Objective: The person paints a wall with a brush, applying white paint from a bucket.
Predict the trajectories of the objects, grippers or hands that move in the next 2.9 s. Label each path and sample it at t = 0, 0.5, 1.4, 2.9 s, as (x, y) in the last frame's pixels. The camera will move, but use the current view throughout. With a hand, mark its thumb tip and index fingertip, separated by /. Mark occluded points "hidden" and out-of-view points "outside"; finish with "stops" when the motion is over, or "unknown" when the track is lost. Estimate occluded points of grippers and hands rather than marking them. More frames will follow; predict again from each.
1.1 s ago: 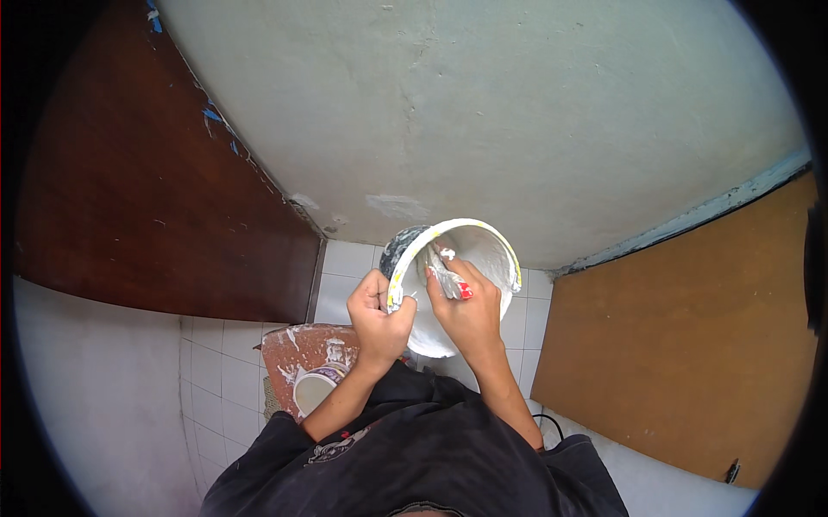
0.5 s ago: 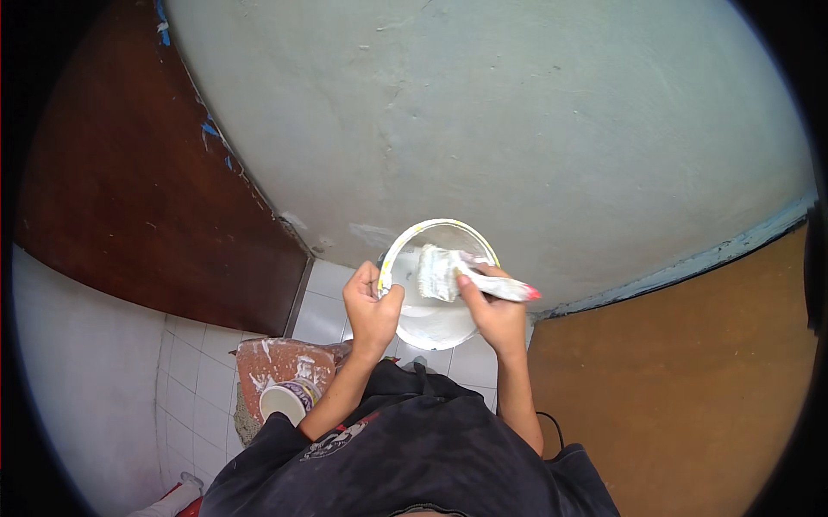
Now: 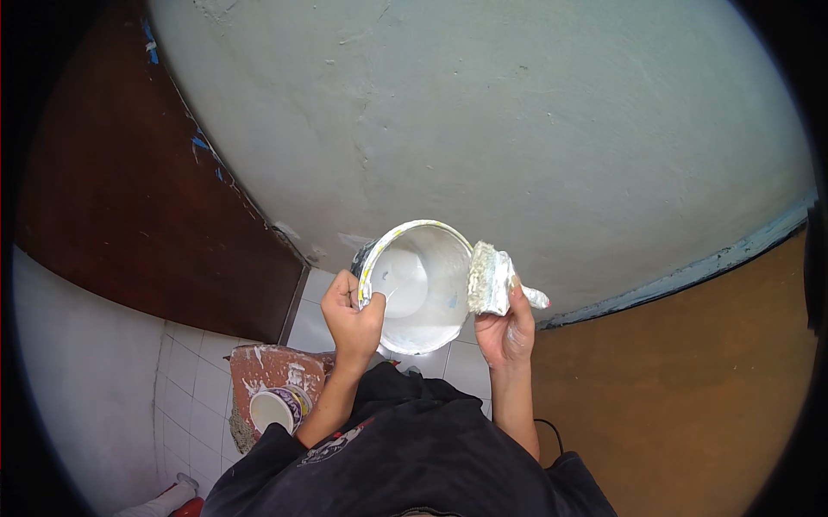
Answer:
white paint bucket: (414, 286) (398, 263) (371, 244) (329, 225)
paintbrush with red-tipped handle: (502, 283) (493, 293) hidden outside
left hand: (375, 293)/(360, 302) (354, 270)/(336, 282) (331, 251)/(314, 257) (293, 239)/(280, 246)
right hand: (517, 284)/(502, 257) (479, 286)/(487, 267) unknown

